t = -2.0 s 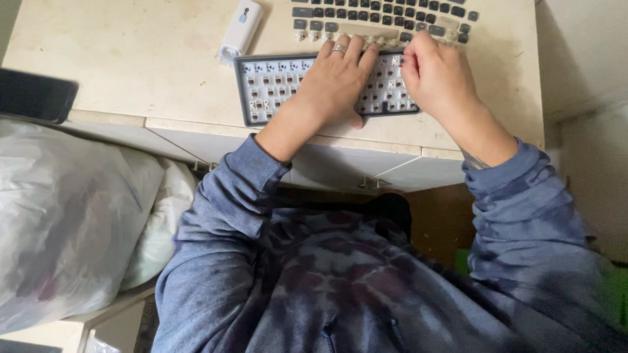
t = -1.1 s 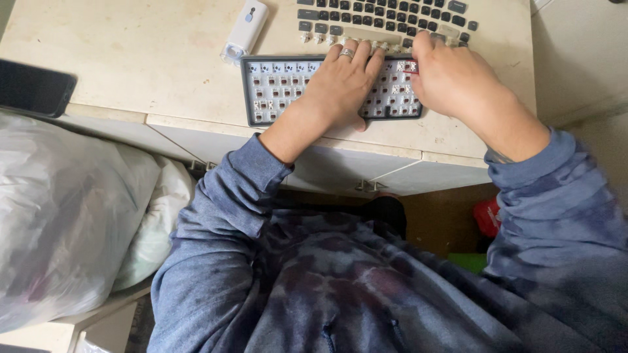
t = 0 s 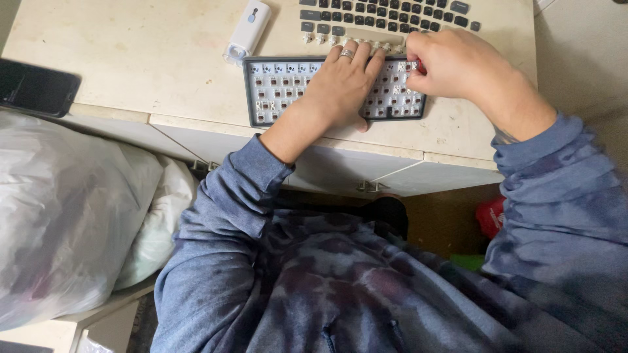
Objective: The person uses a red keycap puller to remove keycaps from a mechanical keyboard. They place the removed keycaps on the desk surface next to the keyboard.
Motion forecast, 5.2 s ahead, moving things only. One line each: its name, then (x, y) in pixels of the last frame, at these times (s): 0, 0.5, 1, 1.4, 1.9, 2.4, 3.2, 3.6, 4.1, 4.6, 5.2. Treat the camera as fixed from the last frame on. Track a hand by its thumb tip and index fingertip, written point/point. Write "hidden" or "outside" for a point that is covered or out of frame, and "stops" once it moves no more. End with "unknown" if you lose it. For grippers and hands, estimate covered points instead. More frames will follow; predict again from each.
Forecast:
red keycap puller: (419, 66) (413, 68) (412, 67) (413, 69) (416, 70) (435, 64) (412, 83) (411, 80) (417, 76) (420, 73) (428, 74)
left hand: (362, 130)/(379, 47) (362, 129)/(379, 46) (361, 130)/(379, 47) (362, 131)/(379, 48) (366, 128)/(370, 43) (356, 135)/(371, 59) (376, 94)/(374, 70) (376, 136)/(379, 76) (378, 136)/(381, 70) (378, 135)/(380, 69) (381, 116)/(384, 70)
right hand: (412, 78)/(418, 61) (414, 77)/(423, 57) (413, 74)/(425, 56) (409, 78)/(419, 60) (415, 72)/(426, 62) (421, 73)/(432, 60) (406, 88)/(409, 80) (409, 87)/(412, 79) (414, 84)/(413, 76) (411, 84)/(413, 71) (417, 80)/(425, 72)

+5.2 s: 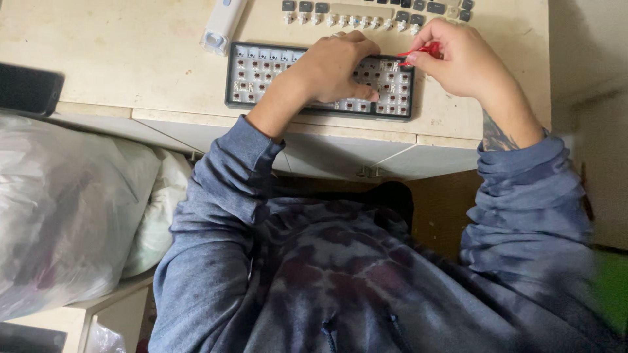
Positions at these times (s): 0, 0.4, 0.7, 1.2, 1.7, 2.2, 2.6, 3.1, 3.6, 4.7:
red keycap puller: (422, 53) (413, 58) (407, 64) (400, 64) (399, 61) (398, 62) (396, 66) (396, 65) (398, 66) (401, 65)
left hand: (373, 99)/(376, 50) (372, 79)/(378, 54) (364, 54)/(364, 47) (361, 127)/(370, 56) (362, 125)/(375, 52) (360, 125)/(373, 54) (360, 126)/(375, 52) (360, 125)/(374, 57) (360, 125)/(374, 56) (366, 124)/(374, 57)
right hand: (410, 60)/(418, 52) (398, 62)/(404, 53) (396, 77)/(403, 59) (396, 71)/(397, 55) (394, 74)/(398, 51) (395, 74)/(409, 53) (394, 74)/(401, 53) (395, 73)/(404, 53) (392, 76)/(398, 56) (396, 76)/(406, 56)

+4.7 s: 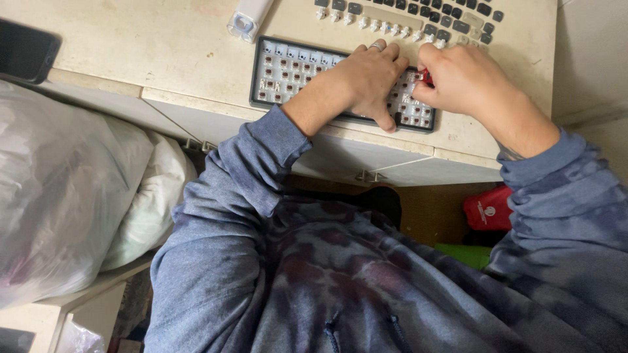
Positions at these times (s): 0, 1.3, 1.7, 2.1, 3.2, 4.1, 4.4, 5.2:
mechanical keyboard with dark case and exposed switches: (344, 84) (355, 82) (355, 82) (355, 82) (360, 85) (357, 84) (359, 83) (348, 66)
red keycap puller: (425, 76) (446, 74) (440, 76) (457, 79) (464, 94) (464, 94) (464, 94) (465, 82)
small white keyboard switch: (420, 76) (427, 67) (428, 70) (428, 64) (476, 61) (469, 58) (475, 57) (477, 54)
left hand: (385, 131)/(400, 64) (420, 77)/(416, 66) (422, 84)/(418, 70) (422, 73)/(420, 65) (452, 138)/(457, 93) (427, 126)/(431, 78) (423, 127)/(429, 73) (372, 116)/(386, 28)
right hand: (418, 87)/(431, 68) (428, 78)/(436, 66) (435, 81)/(441, 69) (442, 87)/(456, 78) (470, 68)/(476, 63) (462, 66)/(468, 55) (465, 65)/(474, 51) (449, 84)/(460, 79)

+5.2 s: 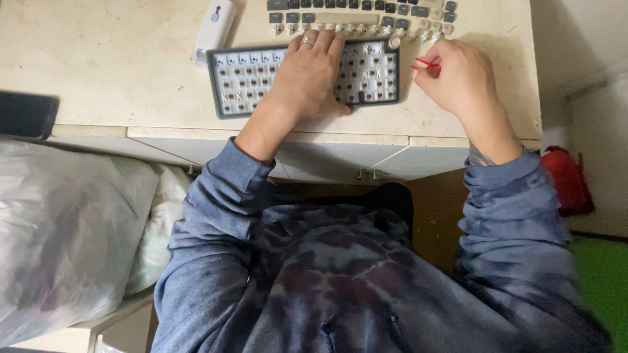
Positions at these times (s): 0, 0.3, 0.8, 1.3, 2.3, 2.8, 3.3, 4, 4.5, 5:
mechanical keyboard with dark case and exposed switches: (304, 77) (313, 79) (312, 77) (309, 77) (306, 77) (306, 78) (312, 83) stops
red keycap puller: (429, 67) (414, 50) (394, 53) (388, 56) (382, 49) (384, 54) (418, 33) (423, 77) hidden hidden
left hand: (345, 117)/(339, 33) (352, 121)/(347, 30) (353, 117)/(345, 30) (353, 112)/(345, 27) (353, 110)/(347, 29) (355, 110)/(348, 29) (354, 117)/(348, 34) (348, 131)/(341, 52) stops
right hand: (419, 71)/(430, 63) (402, 48)/(403, 46) (385, 55)/(390, 44) (380, 64)/(390, 54) (373, 50)/(388, 44) (375, 50)/(387, 46) (401, 37)/(410, 21) (412, 80)/(417, 66) (386, 66)/(388, 63) (388, 65)/(392, 62)

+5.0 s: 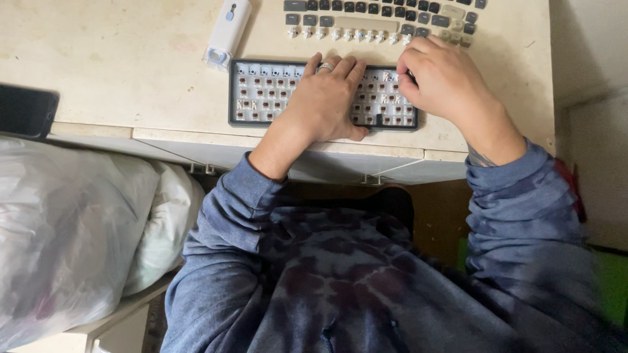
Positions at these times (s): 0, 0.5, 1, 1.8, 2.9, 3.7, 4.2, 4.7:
left hand: (361, 138)/(357, 59) (384, 113)/(392, 73) (399, 74)/(407, 76) (394, 84)/(421, 86) (394, 84)/(389, 78) (396, 85)/(396, 65) (371, 137)/(369, 70) (370, 134)/(372, 70)
right hand: (404, 76)/(408, 73) (412, 76)/(411, 66) (413, 79)/(423, 51) (410, 79)/(423, 52) (412, 82)/(421, 54) (411, 82)/(416, 62) (407, 77)/(410, 64) (399, 78)/(397, 69)

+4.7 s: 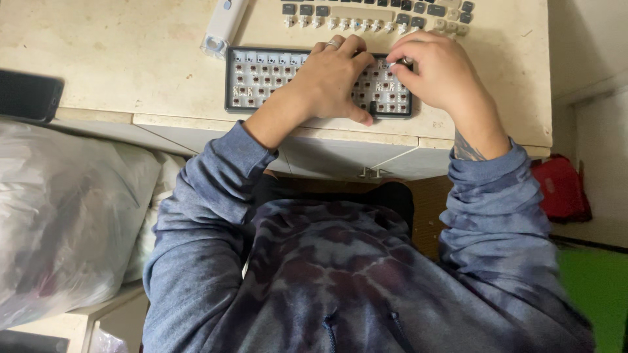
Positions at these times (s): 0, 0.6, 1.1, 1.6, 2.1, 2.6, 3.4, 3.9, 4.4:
mechanical keyboard with dark case and exposed switches: (319, 82) (315, 81) (316, 80) (318, 81) (318, 81) (319, 81) (324, 83) (351, 80) (362, 79)
red keycap puller: hidden hidden hidden hidden hidden hidden (436, 83) (428, 59) (366, 63)
left hand: (365, 125)/(368, 60) (365, 123)/(368, 58) (366, 122)/(370, 66) (366, 121)/(371, 65) (368, 121)/(371, 65) (367, 121)/(370, 66) (359, 124)/(370, 39) (383, 128)/(394, 41) (295, 115)/(274, 23)
right hand: (394, 68)/(393, 59) (386, 63)/(388, 58) (384, 64)/(385, 58) (383, 63)/(386, 57) (384, 65)/(385, 56) (384, 66)/(387, 55) (433, 88)/(439, 80) (421, 61)/(418, 49) (353, 73)/(350, 54)

